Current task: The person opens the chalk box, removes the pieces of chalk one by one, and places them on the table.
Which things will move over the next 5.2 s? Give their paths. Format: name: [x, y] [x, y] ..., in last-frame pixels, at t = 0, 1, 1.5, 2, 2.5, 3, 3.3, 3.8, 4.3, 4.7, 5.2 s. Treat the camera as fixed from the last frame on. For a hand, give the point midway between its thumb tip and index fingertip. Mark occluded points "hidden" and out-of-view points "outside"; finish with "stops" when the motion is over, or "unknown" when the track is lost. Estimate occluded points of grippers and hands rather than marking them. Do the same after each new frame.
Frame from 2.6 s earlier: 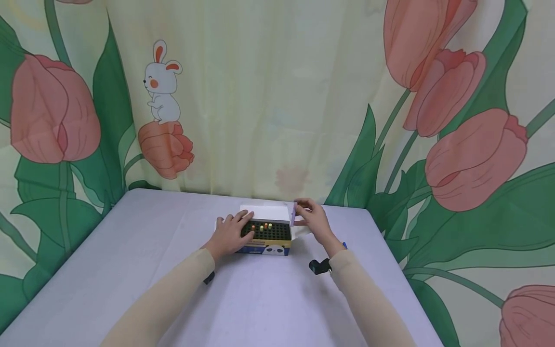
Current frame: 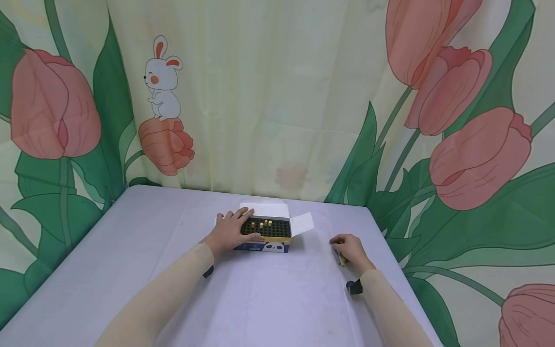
pale yellow chalk: [270, 224] [270, 224] [270, 224] [270, 224] [270, 224] [270, 222] [270, 223] [271, 222] [271, 221] [274, 218] [279, 216]
right hand: [334, 246] [335, 246] [328, 217] [296, 207] [278, 221] [273, 225] [272, 225] [273, 222] [276, 218] [278, 214] [284, 208]

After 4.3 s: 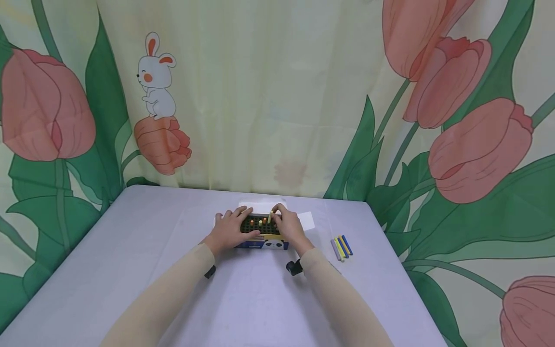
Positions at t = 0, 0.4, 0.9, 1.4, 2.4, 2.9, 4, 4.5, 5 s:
pale yellow chalk: [270, 218] [272, 216] [277, 213] [282, 213] [323, 216] [330, 236] [334, 252] stops
right hand: [274, 215] [276, 211] [282, 205] [286, 203] [327, 207] [330, 229] [333, 244] stops

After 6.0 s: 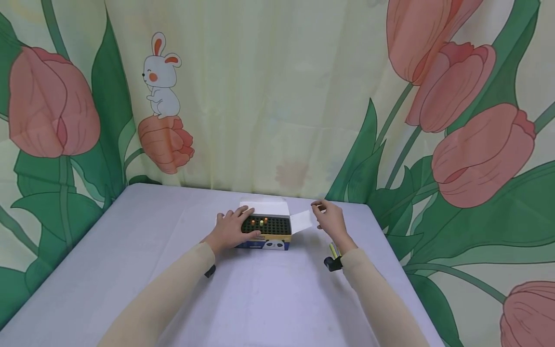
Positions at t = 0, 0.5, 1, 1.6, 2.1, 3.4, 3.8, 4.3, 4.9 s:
right hand: [315, 206] [301, 200] [279, 208] [269, 223] [267, 223] [267, 221] [268, 219] stops

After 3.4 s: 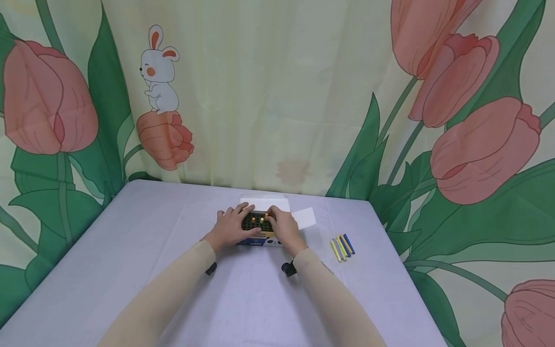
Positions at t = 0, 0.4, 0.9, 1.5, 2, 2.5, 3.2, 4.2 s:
right hand: [268, 218] [268, 216] [269, 215] [269, 213] [270, 211] [273, 208] [273, 208] [281, 203]

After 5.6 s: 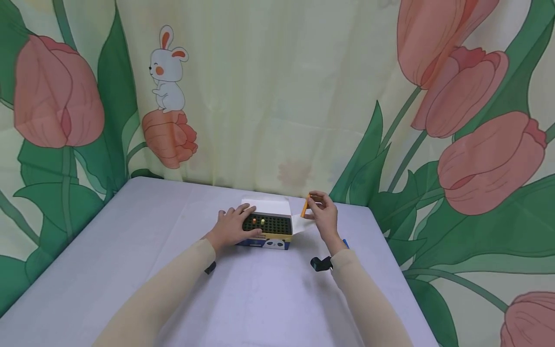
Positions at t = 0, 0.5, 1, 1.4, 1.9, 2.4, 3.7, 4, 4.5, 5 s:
orange chalk: [305, 206] [321, 212] [324, 227] [326, 237] [330, 248] [331, 255] stops
right hand: [311, 196] [327, 202] [327, 217] [327, 228] [330, 239] [331, 245] [330, 249] [329, 247] [330, 236] [334, 203]

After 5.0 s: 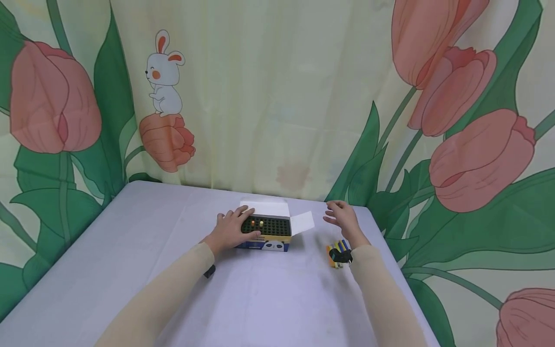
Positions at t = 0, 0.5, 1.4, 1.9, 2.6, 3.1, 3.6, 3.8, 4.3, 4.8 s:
right hand: [332, 203] [304, 196] [265, 222] [264, 224] [265, 223] [265, 221] [267, 220] [267, 219] [274, 214] [279, 211]

